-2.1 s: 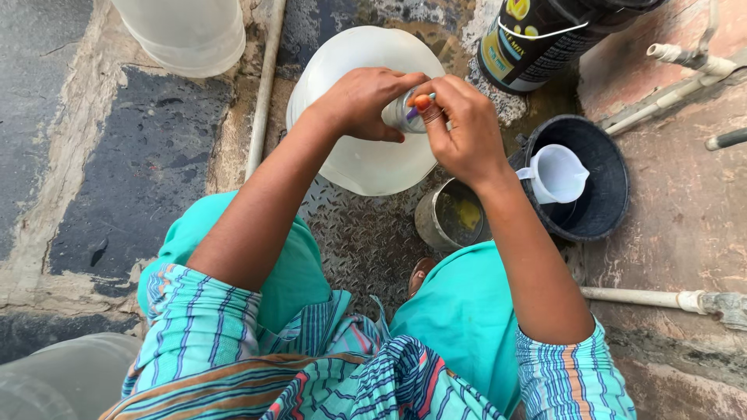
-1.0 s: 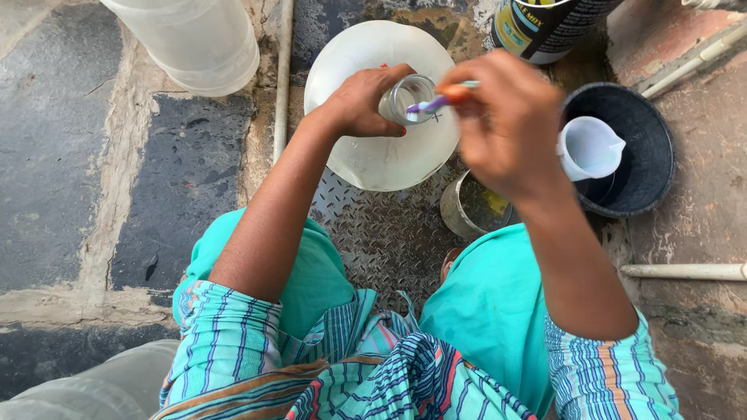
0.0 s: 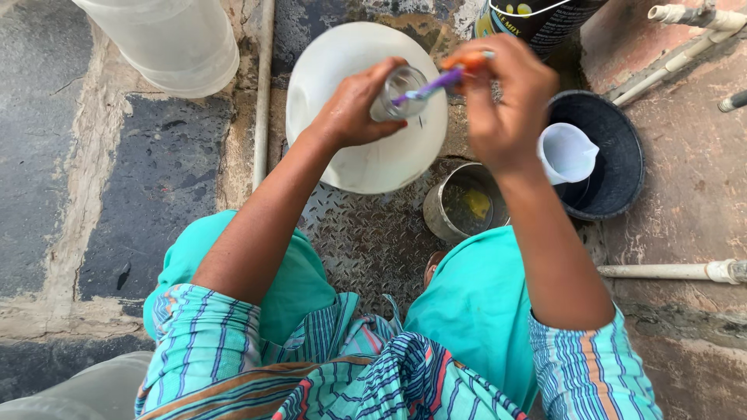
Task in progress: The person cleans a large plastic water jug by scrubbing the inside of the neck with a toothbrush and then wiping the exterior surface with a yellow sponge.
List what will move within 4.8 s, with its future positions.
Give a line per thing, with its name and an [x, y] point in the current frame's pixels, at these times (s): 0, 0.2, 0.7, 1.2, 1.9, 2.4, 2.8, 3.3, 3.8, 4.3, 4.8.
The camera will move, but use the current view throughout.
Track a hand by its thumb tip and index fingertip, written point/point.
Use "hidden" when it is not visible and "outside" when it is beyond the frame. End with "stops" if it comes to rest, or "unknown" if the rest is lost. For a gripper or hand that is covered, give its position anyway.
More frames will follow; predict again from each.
purple and white toothbrush: [441, 82] [420, 96] [437, 102] [449, 106] [437, 100] [457, 87] [440, 93] [432, 97] [424, 96] [413, 93] [401, 99]
left hand: [404, 125]/[406, 65] [404, 137]/[415, 73] [400, 133]/[409, 79] [410, 132]/[413, 67] [409, 141]/[407, 91] [408, 131]/[406, 80] [408, 135]/[406, 85] stops
right hand: [471, 60]/[454, 64] [437, 87]/[432, 82] [452, 98]/[446, 94] [473, 96]/[463, 92] [460, 89]/[450, 86] [494, 68]/[476, 65] [462, 78]/[451, 78] [456, 83]/[444, 87] [445, 76]/[436, 82] [424, 74]/[417, 79] [409, 79]/[401, 83]

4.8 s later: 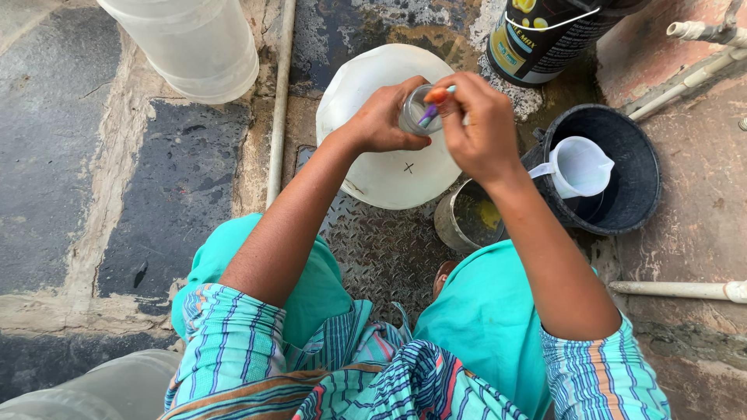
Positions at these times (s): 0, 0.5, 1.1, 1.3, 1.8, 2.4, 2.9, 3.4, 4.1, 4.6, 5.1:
purple and white toothbrush: [432, 111] [430, 111] [432, 113] [463, 116] [438, 113] [439, 109] [433, 112] [430, 112] [455, 106] [452, 104] [445, 105]
left hand: [425, 144]/[428, 102] [424, 144]/[426, 101] [428, 147]/[428, 97] [429, 149]/[429, 96] [437, 139]/[431, 81] [409, 151]/[418, 89] [416, 154]/[423, 94] [422, 158]/[440, 98] [422, 156]/[430, 107] stops
right hand: [441, 92]/[432, 95] [431, 87]/[427, 95] [435, 89]/[435, 96] [487, 104]/[476, 109] [443, 92]/[440, 98] [447, 89]/[438, 92] [438, 87]/[431, 93] [435, 84]/[431, 87] [474, 82]/[458, 92] [463, 83]/[451, 92] [452, 76]/[441, 89]

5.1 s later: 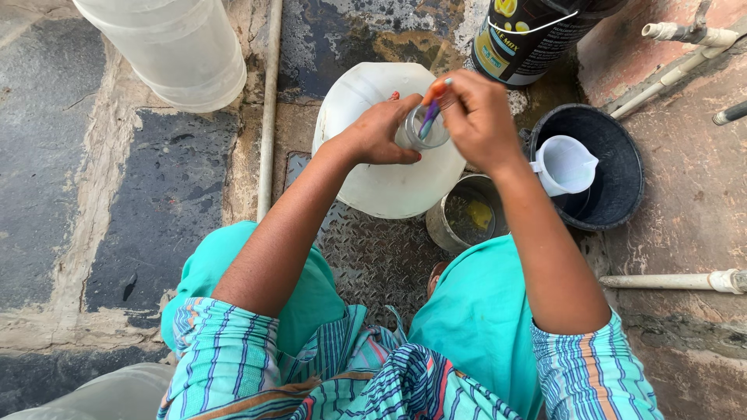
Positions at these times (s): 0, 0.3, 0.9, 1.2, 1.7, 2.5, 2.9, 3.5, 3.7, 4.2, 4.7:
purple and white toothbrush: [433, 111] [468, 112] [450, 119] [438, 109] [435, 117] [467, 117] [469, 118] [470, 104] [469, 110] [477, 121] [477, 122]
left hand: [415, 159]/[420, 109] [414, 155]/[419, 110] [415, 157]/[420, 100] [427, 139]/[418, 83] [413, 154]/[419, 97] [427, 157]/[415, 80] [418, 163]/[437, 102] [415, 157]/[435, 100] stops
right hand: [438, 83]/[428, 95] [495, 93]/[479, 102] [470, 103]/[458, 107] [452, 93]/[440, 98] [445, 97]/[433, 103] [505, 109]/[485, 111] [501, 94]/[479, 106] [511, 69]/[485, 88] [500, 90]/[478, 102] [516, 100]/[492, 113] [519, 100]/[492, 109]

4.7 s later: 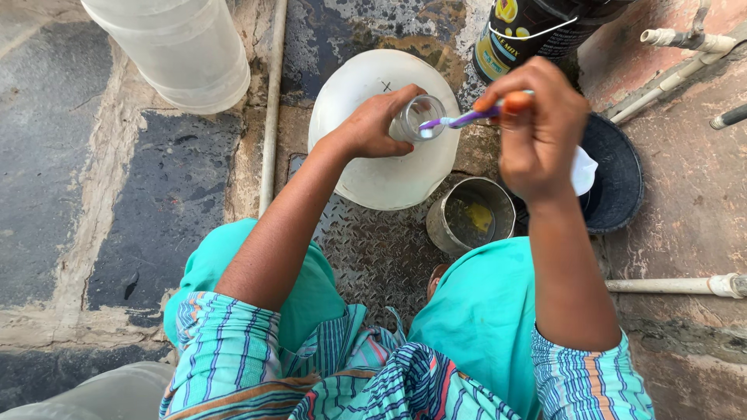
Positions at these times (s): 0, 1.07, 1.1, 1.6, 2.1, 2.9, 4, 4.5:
purple and white toothbrush: [469, 118] [435, 114] [434, 115] [447, 113] [473, 121] [434, 123] [472, 119] [432, 123]
right hand: [510, 96]/[484, 105] [437, 91]/[434, 105] [436, 93]/[433, 106] [468, 88]/[457, 100] [523, 101]/[494, 112] [447, 100]/[441, 115] [506, 89]/[484, 102] [444, 97]/[439, 117]

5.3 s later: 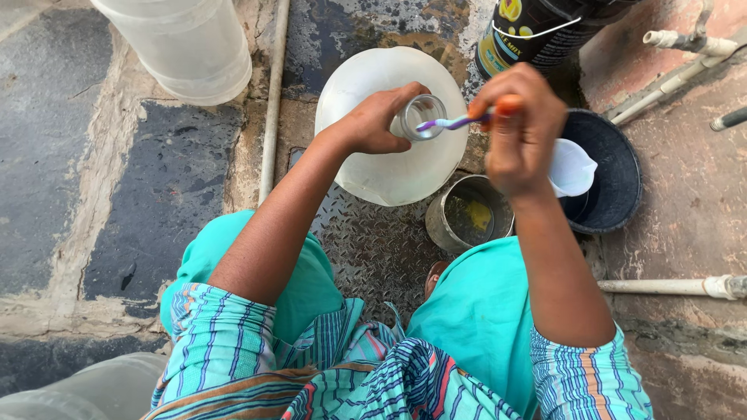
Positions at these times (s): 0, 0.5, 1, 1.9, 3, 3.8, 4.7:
purple and white toothbrush: [460, 121] [469, 120] [438, 116] [461, 117] [476, 122] [461, 126] [433, 120]
left hand: [405, 146]/[427, 95] [406, 144]/[427, 93] [423, 143]/[426, 82] [403, 151]/[424, 98] [412, 157]/[433, 99] [407, 155]/[430, 107] [429, 141]/[425, 87]
right hand: [506, 103]/[478, 114] [513, 101]/[483, 111] [448, 92]/[442, 107] [503, 96]/[479, 109] [525, 93]/[497, 112] [501, 97]/[480, 113] [437, 100]/[433, 108]

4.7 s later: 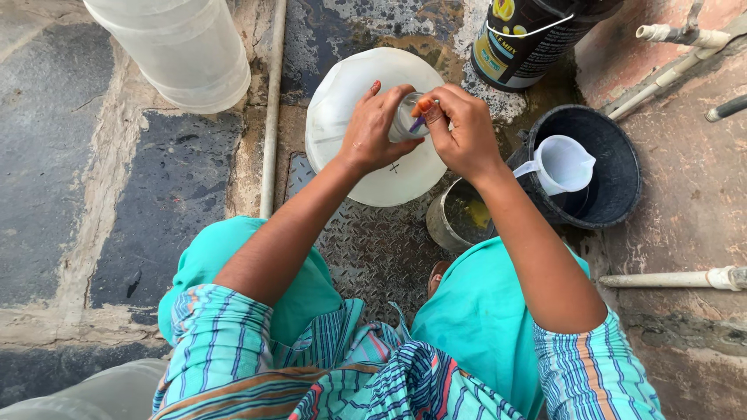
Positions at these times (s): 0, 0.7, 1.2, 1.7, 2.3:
large translucent plastic water jug: [379, 127] [383, 147] [385, 126] [382, 145] [387, 140]
purple and white toothbrush: [419, 120] [414, 150] [431, 111] [421, 151] [428, 130]
left hand: [419, 141]/[411, 88] [403, 178]/[419, 145] [420, 139]/[405, 84] [393, 176]/[421, 132] [396, 166]/[424, 118]
right hand: [421, 101]/[419, 108] [401, 150]/[415, 140] [444, 87]/[429, 103] [421, 140]/[423, 139] [438, 111]/[428, 117]

